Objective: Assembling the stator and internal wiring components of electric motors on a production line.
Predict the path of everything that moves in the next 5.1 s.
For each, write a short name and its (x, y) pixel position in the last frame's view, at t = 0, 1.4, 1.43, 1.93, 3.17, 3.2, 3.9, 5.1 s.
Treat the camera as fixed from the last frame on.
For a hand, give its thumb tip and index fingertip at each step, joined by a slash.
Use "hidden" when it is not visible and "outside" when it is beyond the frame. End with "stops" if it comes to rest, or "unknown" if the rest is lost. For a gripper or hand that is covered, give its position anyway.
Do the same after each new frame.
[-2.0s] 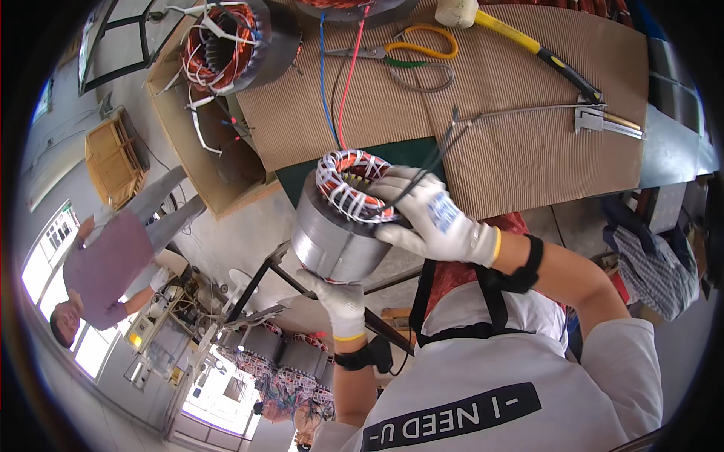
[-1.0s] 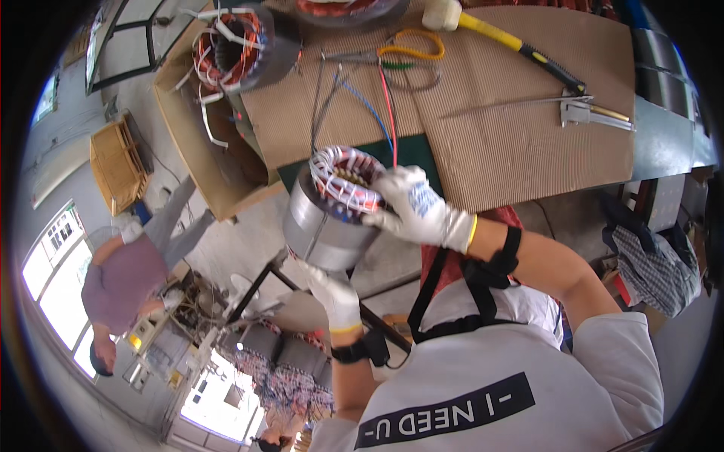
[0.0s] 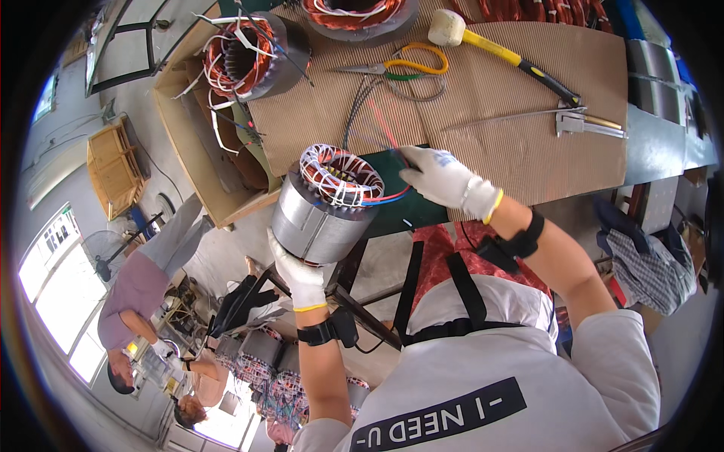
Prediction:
steel stator with laced copper windings: (326, 206) (337, 211) (339, 210) (337, 211) (370, 218) (369, 217) (382, 233) (378, 238)
left hand: (269, 230)/(283, 214) (287, 244)/(293, 229) (287, 243)/(293, 228) (285, 238)/(294, 224) (335, 263)/(334, 244) (330, 262)/(328, 243) (323, 259)/(334, 240) (325, 280)/(340, 261)
right hand: (405, 171)/(399, 156) (367, 157)/(364, 143) (362, 162)/(360, 148) (330, 161)/(332, 180) (426, 226)/(423, 197) (421, 225)/(419, 196) (413, 247)/(429, 232) (397, 246)/(416, 229)

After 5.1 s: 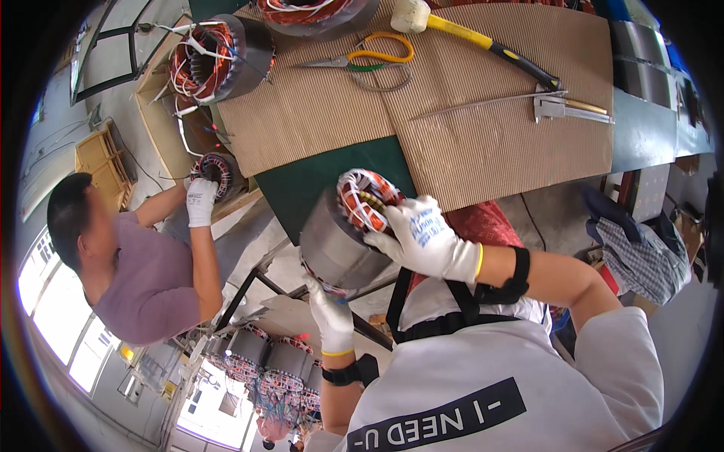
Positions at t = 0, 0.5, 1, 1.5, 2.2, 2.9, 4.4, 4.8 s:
steel stator with laced copper windings: (351, 233) (309, 208) (342, 226) (309, 208) (287, 197) (301, 253) (289, 385) (272, 389)
left hand: (299, 277)/(316, 257) (281, 273)/(294, 234) (294, 271)/(312, 254) (254, 246)/(263, 231) (232, 212)/(248, 199) (323, 254)/(327, 235) (293, 363)/(308, 357) (289, 341)/(293, 337)
right hand: (368, 240)/(387, 222) (339, 221)/(350, 193) (355, 230)/(379, 215) (447, 130)/(456, 132) (446, 128)/(457, 132) (354, 178)/(373, 171) (283, 301)/(290, 291) (258, 314)/(263, 300)

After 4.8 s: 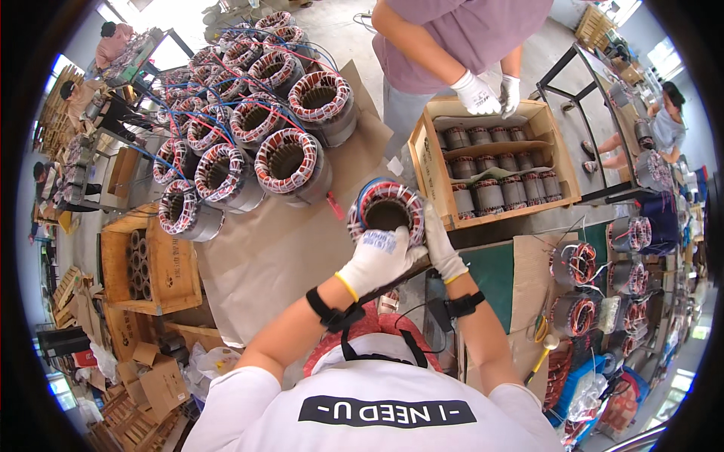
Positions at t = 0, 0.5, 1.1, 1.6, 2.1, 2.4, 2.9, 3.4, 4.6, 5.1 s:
steel stator with laced copper windings: (387, 215) (366, 243) (305, 263) (305, 263) (305, 263) (305, 263) (305, 263) (305, 263) hidden hidden
steel stator with laced copper windings: (293, 166) (293, 166) (293, 166) (309, 166) (331, 155) (318, 156) (317, 181) (315, 208) (216, 316) (216, 316)
red plastic lighter: (335, 206) (335, 206) (335, 206) (335, 206) (346, 199) (330, 261) (368, 251) (339, 259) stops
left hand: (421, 250)/(399, 239) (416, 264)/(401, 228) (254, 286)/(237, 268) (256, 289)/(241, 270) (251, 284)/(235, 265) (302, 223)/(296, 186) (302, 229)/(296, 209) (329, 252)/(311, 236) (258, 308)/(258, 296) (225, 298)/(238, 284)
right hand: (427, 204)/(414, 197) (430, 265)/(426, 259) (241, 303)/(239, 290) (298, 191)/(316, 170) (347, 209)/(357, 200) (321, 271)/(346, 250) (361, 261)/(380, 242) (314, 209)/(333, 188) (242, 313)/(250, 305) (220, 291)/(214, 272)

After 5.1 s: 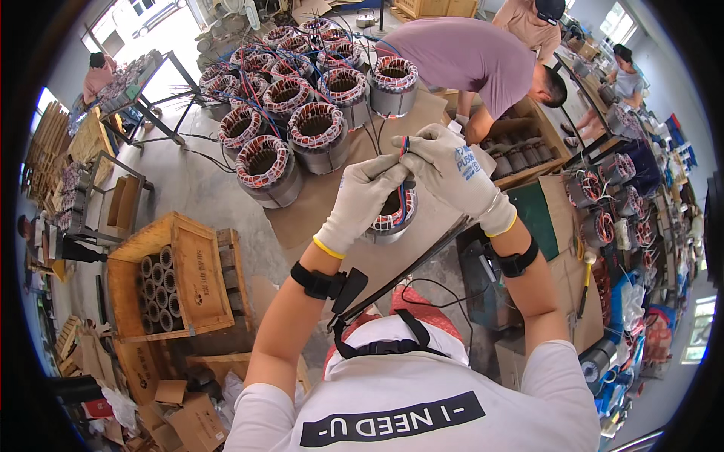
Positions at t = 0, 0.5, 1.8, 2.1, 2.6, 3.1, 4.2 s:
steel stator with laced copper windings: (389, 210) (389, 210) (381, 205) (381, 208) (380, 211) (385, 202) (371, 192)
left hand: (407, 171)/(413, 163) (404, 169)/(412, 163) (366, 192)/(339, 177) (362, 194)/(354, 180) (424, 207)/(397, 220) (429, 205)/(403, 216) (400, 184)/(380, 183)
right hand: (406, 162)/(400, 144) (403, 159)/(393, 146) (387, 171)/(384, 162) (401, 92)/(387, 100) (402, 184)/(391, 198) (405, 180)/(396, 189) (410, 200)/(387, 206)

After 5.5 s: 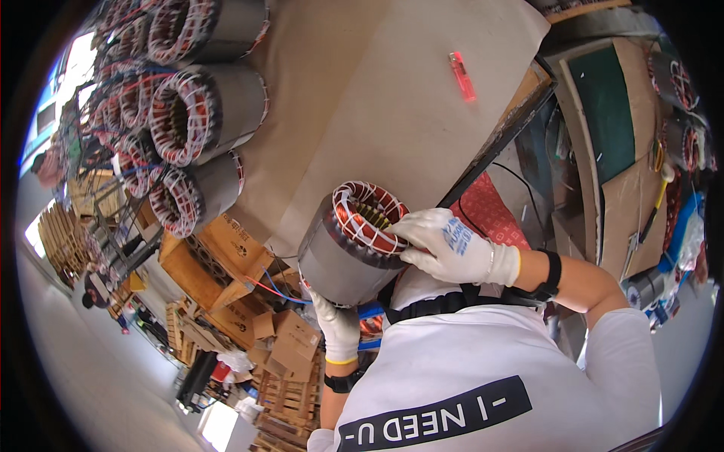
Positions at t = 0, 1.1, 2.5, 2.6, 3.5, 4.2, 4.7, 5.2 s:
steel stator with laced copper windings: (352, 244) (338, 239) (309, 211) (329, 233) (316, 226) (348, 247) (320, 217) (298, 208)
left hand: (307, 288)/(315, 261) (301, 300)/(320, 281) (291, 283)/(263, 266) (283, 291)/(285, 269) (286, 305)/(288, 290) (298, 297)/(315, 282) (313, 261)/(260, 238) (245, 232)/(228, 210)
right hand: (405, 257)/(391, 233) (388, 260)/(387, 235) (339, 238)/(347, 217) (357, 264)/(369, 242) (381, 233)/(355, 199) (385, 265)/(378, 238) (398, 213)/(360, 187) (407, 165)/(364, 116)

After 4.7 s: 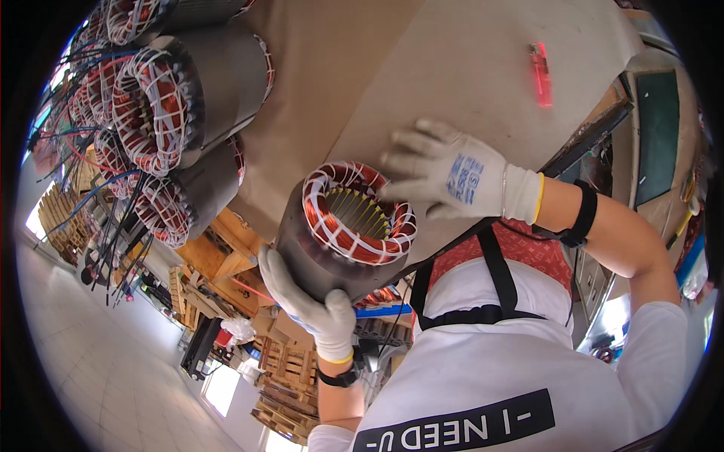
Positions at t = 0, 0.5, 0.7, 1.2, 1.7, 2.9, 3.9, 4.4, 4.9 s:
steel stator with laced copper windings: (344, 232) (315, 219) (322, 229) (342, 267) (370, 252) (333, 200) (354, 234) (338, 231) (333, 238)
left hand: (338, 293)/(268, 255) (250, 261)/(226, 217) (279, 266)/(247, 227) (316, 295)/(286, 252) (313, 264)/(294, 228) (289, 246)/(327, 220) (283, 284)/(301, 250) (261, 263)/(280, 232) outside
right hand: (433, 217)/(390, 185) (448, 161)/(401, 98) (445, 157)/(400, 96) (373, 231)/(388, 214) (297, 234)/(316, 200) (460, 187)/(455, 134) (477, 260)/(469, 242) (407, 269)/(404, 233) (394, 246)/(401, 216)

